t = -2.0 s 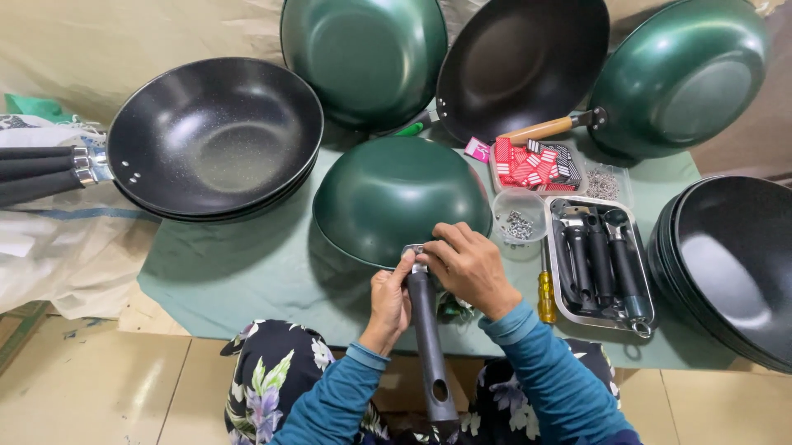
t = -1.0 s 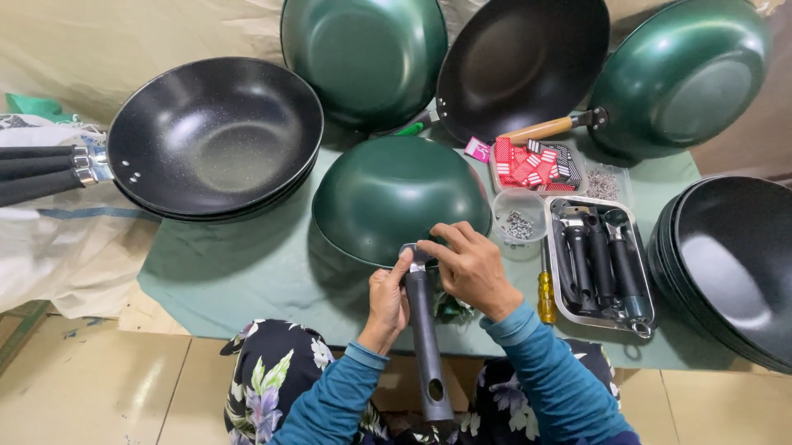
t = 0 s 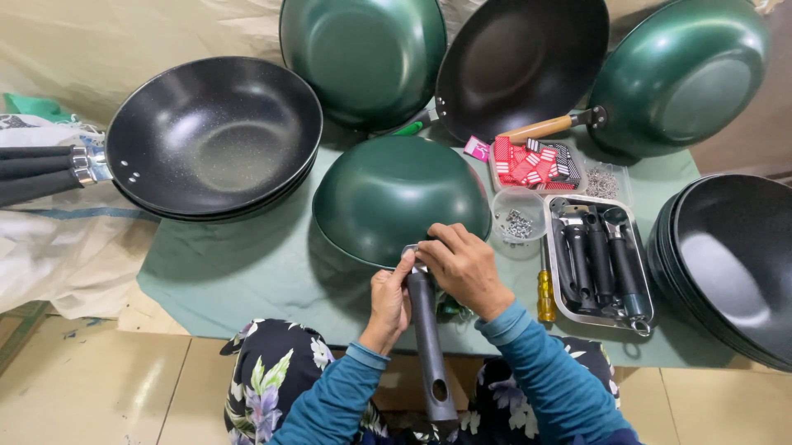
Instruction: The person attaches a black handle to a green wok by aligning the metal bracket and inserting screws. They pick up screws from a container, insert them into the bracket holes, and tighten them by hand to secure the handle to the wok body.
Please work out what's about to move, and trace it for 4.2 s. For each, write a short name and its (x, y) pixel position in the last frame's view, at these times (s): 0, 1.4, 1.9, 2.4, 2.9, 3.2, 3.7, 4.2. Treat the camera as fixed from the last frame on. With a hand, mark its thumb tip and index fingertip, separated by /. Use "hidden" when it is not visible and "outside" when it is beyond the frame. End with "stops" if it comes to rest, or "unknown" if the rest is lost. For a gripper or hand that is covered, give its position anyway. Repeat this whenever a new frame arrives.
black handle with metal bracket: (428, 337) (427, 340) (426, 340) (426, 342) (411, 347) (408, 335) (405, 334) (402, 337)
right hand: (418, 246)/(420, 245) (419, 249)/(419, 250) (420, 251)/(415, 250) (417, 251)/(417, 251) (416, 254)/(416, 260) (416, 250)/(414, 253) (411, 250)/(413, 254) (408, 260)/(415, 262)

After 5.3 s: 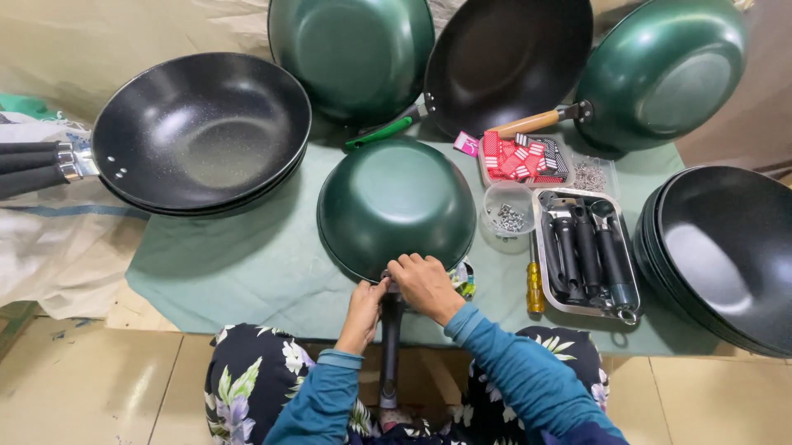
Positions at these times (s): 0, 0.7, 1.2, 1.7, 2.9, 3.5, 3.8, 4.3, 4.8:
small silver screw: hidden hidden hidden hidden hidden (494, 183) (464, 196) (412, 234) (402, 245)
left hand: (388, 279)/(387, 278) (386, 275)/(357, 254) (495, 209)/(501, 205) (486, 194)/(483, 195) (483, 190)/(481, 191) (487, 187)/(486, 188) (461, 201)/(458, 198) (408, 236)/(405, 234) (405, 243)/(403, 243)
right hand: (395, 274)/(398, 274) (414, 258)/(419, 254) (519, 203)/(519, 201) (510, 214)/(509, 210) (504, 203)/(504, 206) (496, 177)/(498, 180) (464, 189)/(467, 191) (421, 232)/(410, 227) (405, 247)/(403, 236)

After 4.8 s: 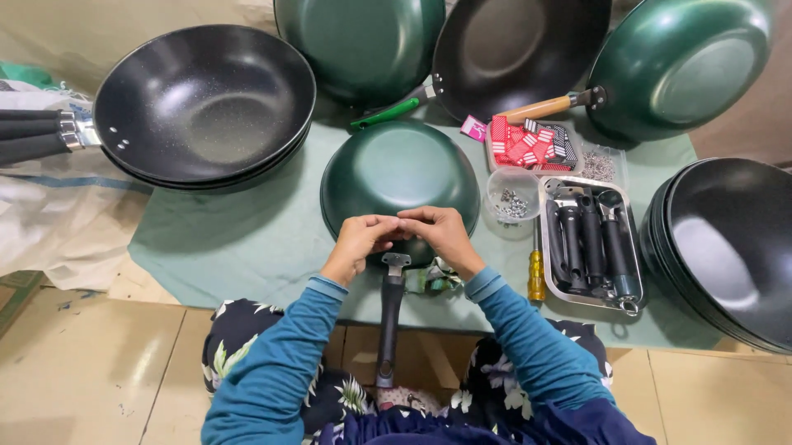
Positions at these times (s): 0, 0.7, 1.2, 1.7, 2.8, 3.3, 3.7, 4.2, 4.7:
green wok: (400, 189) (400, 189) (401, 192) (407, 181) (414, 163) (411, 165) (409, 164) stops
black handle with metal bracket: (390, 321) (390, 321) (394, 322) (412, 306) (432, 280) (420, 286) (410, 282) (412, 283) (407, 293)
small silver screw: (398, 224) (401, 220) (417, 208) (452, 191) (436, 207) (428, 208) (426, 208) (426, 209) (419, 215)
left hand: (401, 221)/(400, 222) (370, 264)/(362, 265) (379, 264)/(376, 261) (394, 239)/(388, 252) (424, 211)/(418, 199) (413, 222)/(411, 219) (407, 216)/(406, 213) (415, 215)/(414, 218) (418, 229)/(412, 220)
right hand: (400, 225)/(399, 214) (401, 223)/(399, 217) (419, 213)/(416, 203) (455, 193)/(454, 185) (440, 212)/(438, 203) (435, 212)/(429, 206) (433, 212)/(427, 207) (434, 212)/(428, 207) (426, 221)/(422, 216)

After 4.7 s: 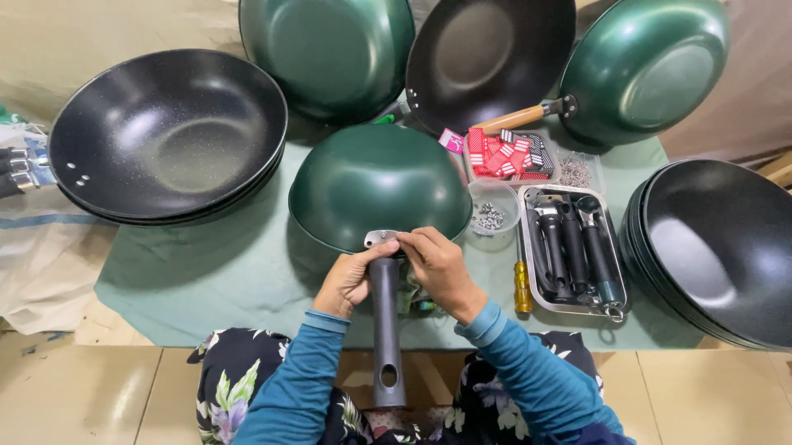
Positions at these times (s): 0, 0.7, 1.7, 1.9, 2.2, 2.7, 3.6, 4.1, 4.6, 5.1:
small silver screw: (396, 236) (409, 281) hidden hidden hidden hidden hidden hidden hidden hidden
right hand: (403, 241)/(399, 237) (413, 283)/(403, 275) (402, 239)/(402, 215) (402, 241)/(401, 219) (399, 241)/(399, 219) (403, 239)/(404, 216) (416, 225)/(412, 217) (463, 249)/(453, 240) (406, 238)/(398, 230) (401, 236)/(396, 227)

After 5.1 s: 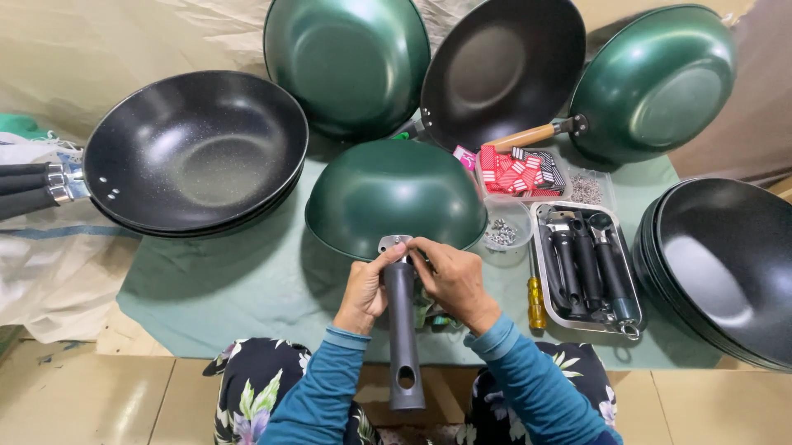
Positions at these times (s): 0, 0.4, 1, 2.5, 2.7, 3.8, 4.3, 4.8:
left hand: (405, 252)/(400, 247) (404, 252)/(400, 248) (405, 250)/(402, 249) (398, 251)/(392, 243) (398, 251)/(392, 242) (393, 254)/(391, 243) (381, 250)/(385, 241) (383, 249)/(391, 241)

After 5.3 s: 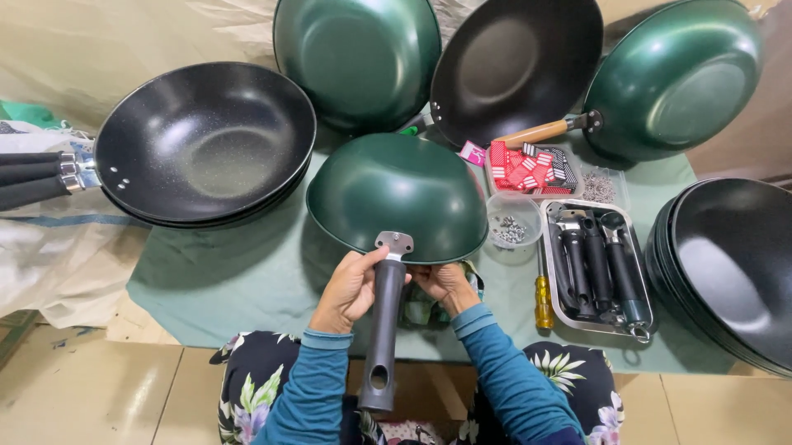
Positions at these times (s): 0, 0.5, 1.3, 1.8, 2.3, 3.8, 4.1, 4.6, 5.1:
black handle with metal bracket: (385, 321) (383, 323) (388, 322) (399, 324) (403, 324) (406, 320) (407, 319) (415, 318) (414, 316)
left hand: (388, 252)/(393, 242) (390, 255)/(393, 244) (396, 254)/(398, 245) (404, 258)/(404, 246) (406, 260)/(406, 258) (407, 254)/(405, 244) (408, 249)/(407, 242) (414, 247)/(415, 242) (414, 249)/(415, 242)
right hand: (418, 250)/(417, 243) (413, 250)/(415, 248) (428, 243)/(425, 257) (438, 244)/(435, 258) (445, 250)/(443, 267) (422, 242)/(411, 232) (421, 250)/(413, 238) (424, 243)/(418, 234) (424, 243)/(420, 235)

